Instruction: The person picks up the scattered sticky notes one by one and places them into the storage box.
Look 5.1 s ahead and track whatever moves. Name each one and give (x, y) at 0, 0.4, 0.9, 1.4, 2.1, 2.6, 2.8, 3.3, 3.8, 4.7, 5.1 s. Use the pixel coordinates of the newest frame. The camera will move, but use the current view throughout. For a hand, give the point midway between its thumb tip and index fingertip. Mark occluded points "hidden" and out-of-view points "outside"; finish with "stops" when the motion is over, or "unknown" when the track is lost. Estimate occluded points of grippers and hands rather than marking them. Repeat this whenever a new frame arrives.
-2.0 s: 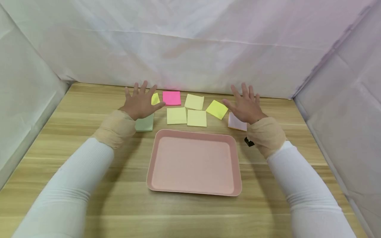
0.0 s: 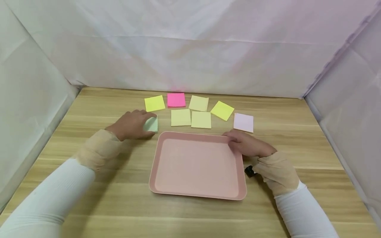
pale green sticky note pad: (149, 123) (147, 123) (152, 125) (166, 132) (177, 156) (178, 155) (178, 155) (180, 157) (173, 154) stops
left hand: (153, 125) (152, 124) (159, 119) (172, 130) (184, 152) (183, 151) (183, 151) (189, 158) (184, 153) (180, 147) (173, 135)

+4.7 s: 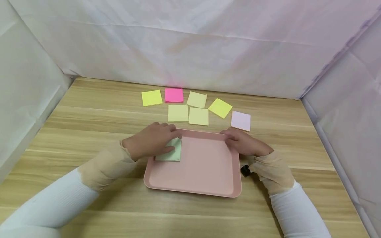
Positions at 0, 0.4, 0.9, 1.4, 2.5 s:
left hand: (177, 144) (171, 132) (159, 109) (154, 101) (154, 100)

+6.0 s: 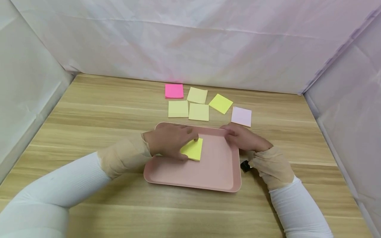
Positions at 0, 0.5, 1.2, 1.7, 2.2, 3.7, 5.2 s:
left hand: (190, 149) (190, 147) (181, 147) (182, 150) (184, 148) (172, 127) (165, 128)

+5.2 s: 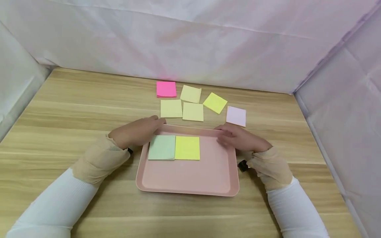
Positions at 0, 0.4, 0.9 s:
right hand: (216, 136) (227, 122) (236, 117)

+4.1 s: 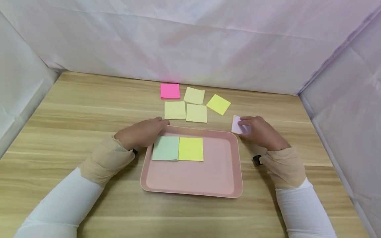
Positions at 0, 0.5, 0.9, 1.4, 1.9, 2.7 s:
lavender sticky note pad: (242, 126) (242, 125) (242, 125) (239, 127) (240, 129) (244, 117)
right hand: (241, 129) (241, 130) (242, 129) (237, 129) (236, 131) (241, 120)

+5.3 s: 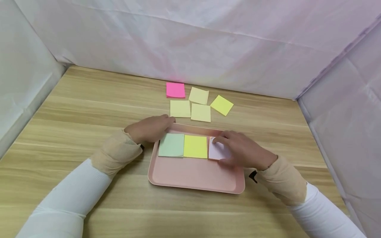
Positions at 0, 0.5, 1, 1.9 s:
right hand: (217, 154) (219, 149) (220, 133) (224, 107)

